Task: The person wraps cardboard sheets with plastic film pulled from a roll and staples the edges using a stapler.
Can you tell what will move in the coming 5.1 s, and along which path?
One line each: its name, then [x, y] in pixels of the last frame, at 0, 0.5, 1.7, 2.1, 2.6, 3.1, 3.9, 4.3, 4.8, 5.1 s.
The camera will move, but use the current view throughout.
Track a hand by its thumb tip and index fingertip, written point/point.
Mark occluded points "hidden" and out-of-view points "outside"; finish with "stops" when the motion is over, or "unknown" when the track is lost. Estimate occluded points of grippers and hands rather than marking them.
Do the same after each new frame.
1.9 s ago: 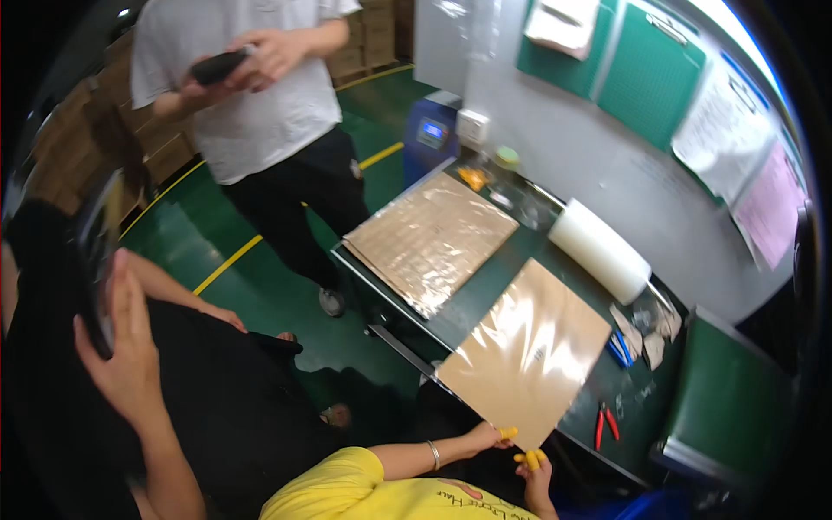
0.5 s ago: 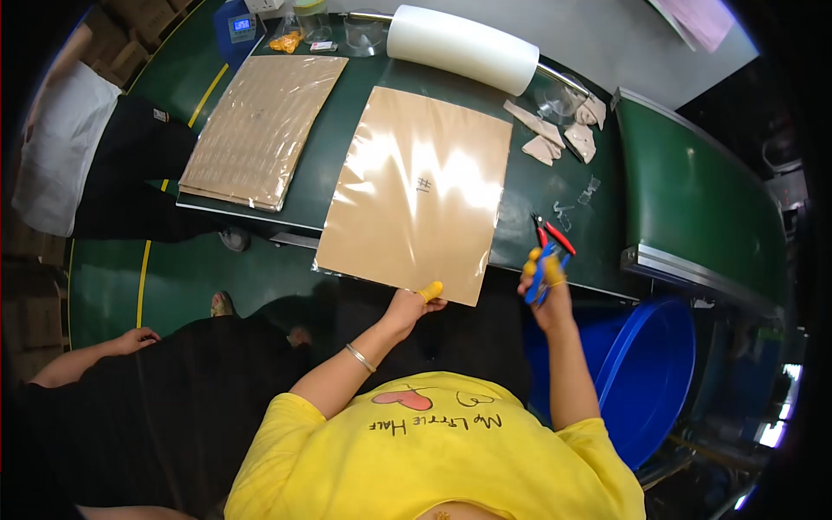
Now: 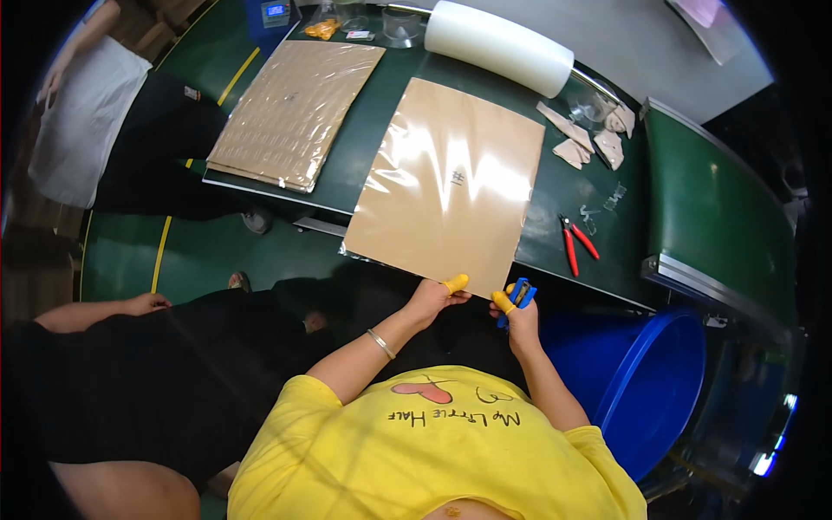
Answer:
blue stapler: [517, 300] [514, 303] [519, 315] [500, 326] [503, 322] [503, 324] [500, 323] [501, 322] [500, 313] [499, 310]
left hand: [464, 277]/[469, 277] [463, 277]/[469, 281] [480, 287]/[481, 283] stops
right hand: [496, 295]/[505, 289] [496, 298]/[503, 292] [512, 304]/[508, 301] [496, 318]/[487, 313] [493, 317]/[489, 309] [514, 306]/[488, 316] [503, 306]/[489, 308] [502, 305]/[491, 305] [499, 298]/[489, 301] [497, 299]/[489, 298]

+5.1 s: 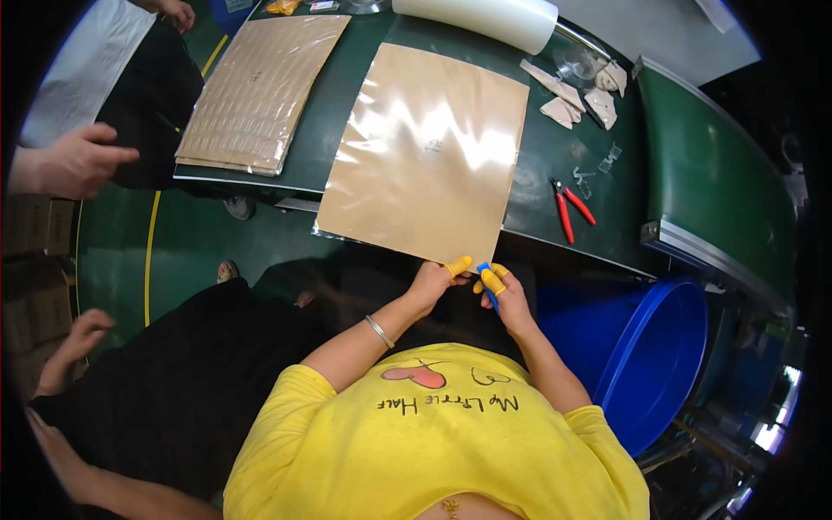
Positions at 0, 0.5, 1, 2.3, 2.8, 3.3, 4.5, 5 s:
film-covered cardboard sheet: [430, 153] [434, 151] [432, 148] [419, 157] [413, 157] [402, 160] [388, 157] [390, 154]
blue stapler: [489, 285] [488, 284] [489, 288] [505, 278] [508, 289] [355, 301] [321, 270] [323, 269]
left hand: [467, 259]/[469, 259] [475, 266]/[475, 264] [471, 265]/[471, 261] [324, 222]/[327, 227] [322, 228]/[325, 229] [320, 227]/[321, 227] stops
right hand: [486, 273]/[478, 272] [484, 275]/[477, 272] [487, 273]/[478, 276] [486, 268]/[497, 261] [497, 274]/[500, 273] [344, 292]/[343, 284] [315, 259]/[313, 251] [317, 258]/[315, 251]

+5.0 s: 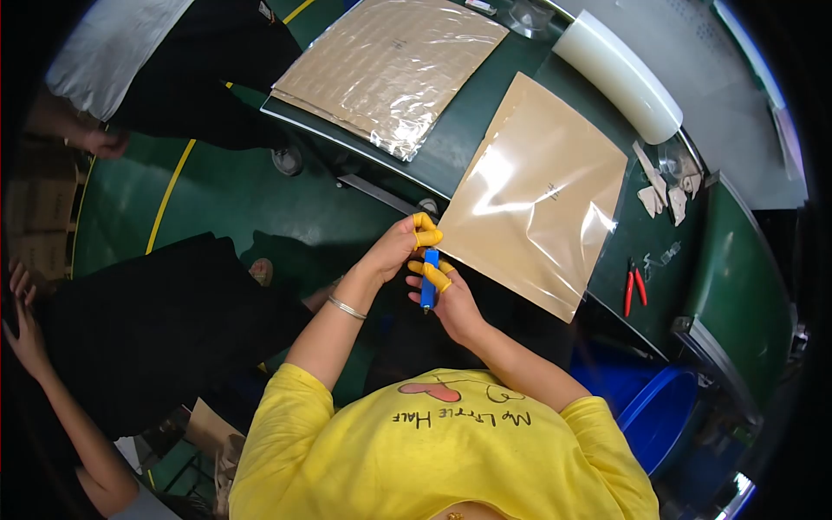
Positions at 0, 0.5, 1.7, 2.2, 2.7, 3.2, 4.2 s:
left hand: [438, 234]/[434, 234] [444, 238]/[438, 237] [443, 236]/[440, 237] [442, 237]/[440, 239] [442, 235]/[440, 241] [443, 240]/[437, 244] [438, 251]/[434, 243]
right hand: [432, 267]/[422, 256] [436, 269]/[425, 260] [447, 260]/[433, 258] [443, 262]/[431, 262] [439, 258]/[427, 259] [434, 258]/[421, 253] [413, 273]/[407, 273]

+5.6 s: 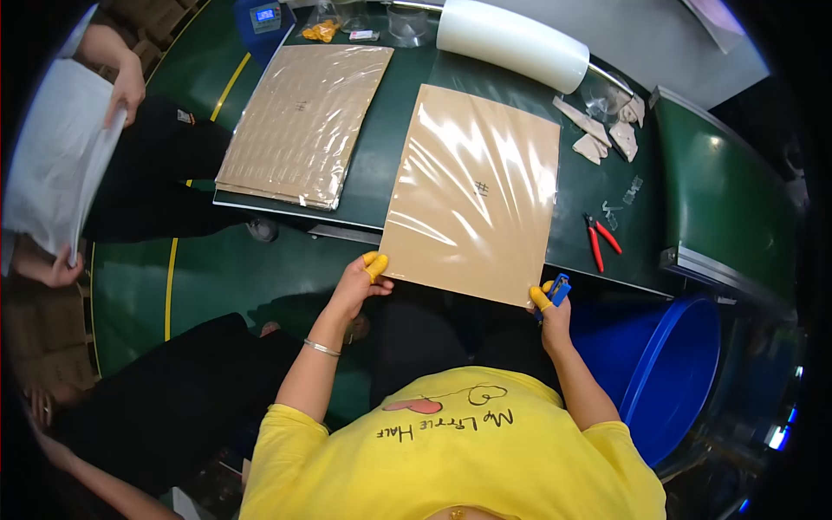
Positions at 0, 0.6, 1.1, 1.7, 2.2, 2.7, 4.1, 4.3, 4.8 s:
film-covered cardboard sheet: [474, 192] [479, 202] [470, 204] [469, 200] [456, 204] [448, 205] [451, 199] [451, 198] [445, 194]
blue stapler: [554, 295] [551, 300] [544, 304] [546, 319] [399, 320] [379, 302] [381, 292] stops
left hand: [384, 259]/[390, 258] [378, 263]/[380, 262] stops
right hand: [532, 291]/[542, 289] [534, 292]/[543, 288] [530, 295]/[537, 290] [538, 312]/[536, 306] [395, 314]/[390, 308] [375, 293]/[372, 286] [377, 285]/[374, 276] stops

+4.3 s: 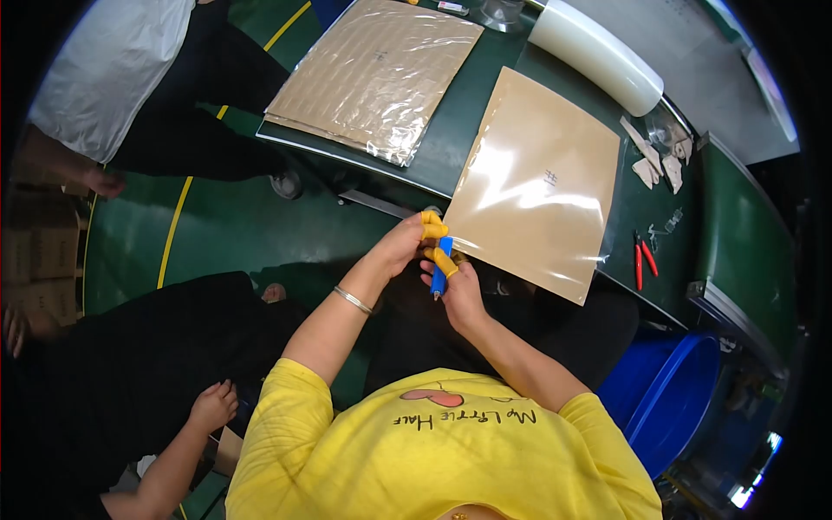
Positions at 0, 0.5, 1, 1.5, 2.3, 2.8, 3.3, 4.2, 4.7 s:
film-covered cardboard sheet: [537, 183] [534, 178] [535, 175] [537, 175] [552, 181] [560, 197] [551, 200] stops
blue stapler: [442, 265] [444, 266] [439, 270] [437, 267] [593, 327] [596, 316] [587, 324] [582, 333] [578, 329]
left hand: [445, 228]/[441, 227] [445, 227]/[444, 229] [451, 236]/[443, 237] [447, 235]/[440, 238] [447, 232]/[451, 234] [447, 240]/[450, 244] [437, 255]/[439, 259] [428, 257]/[430, 262] [412, 246]/[415, 240]
right hand: [441, 259]/[436, 249] [443, 256]/[437, 249] [442, 256]/[434, 246] [437, 255]/[425, 249] [574, 324]/[577, 317] [578, 309]/[584, 307] [568, 319]/[577, 317] [562, 328]/[574, 328] [561, 326]/[572, 325]

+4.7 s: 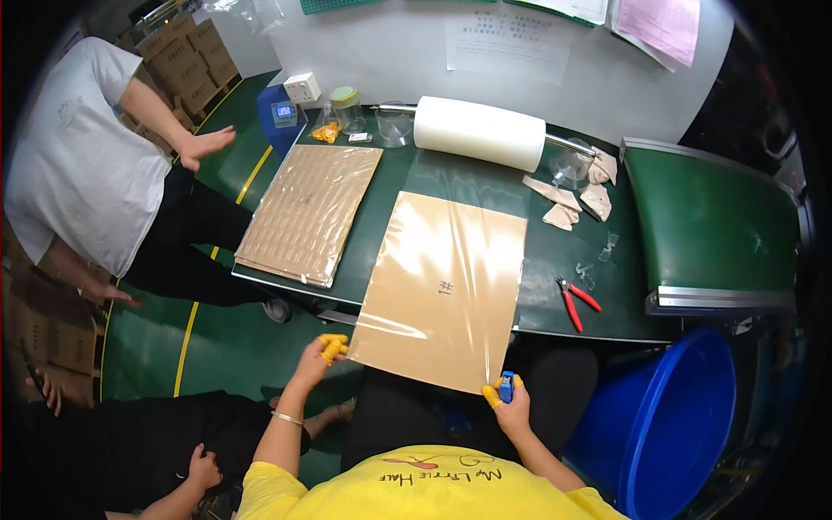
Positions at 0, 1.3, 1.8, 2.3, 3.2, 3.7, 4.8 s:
blue stapler: [506, 387] [546, 243] [544, 204] [543, 207] [550, 221] [543, 262] [540, 206]
left hand: [339, 345]/[343, 340] [402, 191]/[395, 193] [403, 195]/[397, 194] [400, 194]/[404, 195] [398, 195]/[396, 193] [401, 192]/[400, 192] [401, 189]/[401, 193]
right hand: [485, 389]/[499, 385] [530, 253]/[541, 245] [528, 212]/[534, 208] [533, 209]/[531, 207] [536, 227]/[549, 218] [526, 264]/[532, 259] [525, 207]/[527, 205]

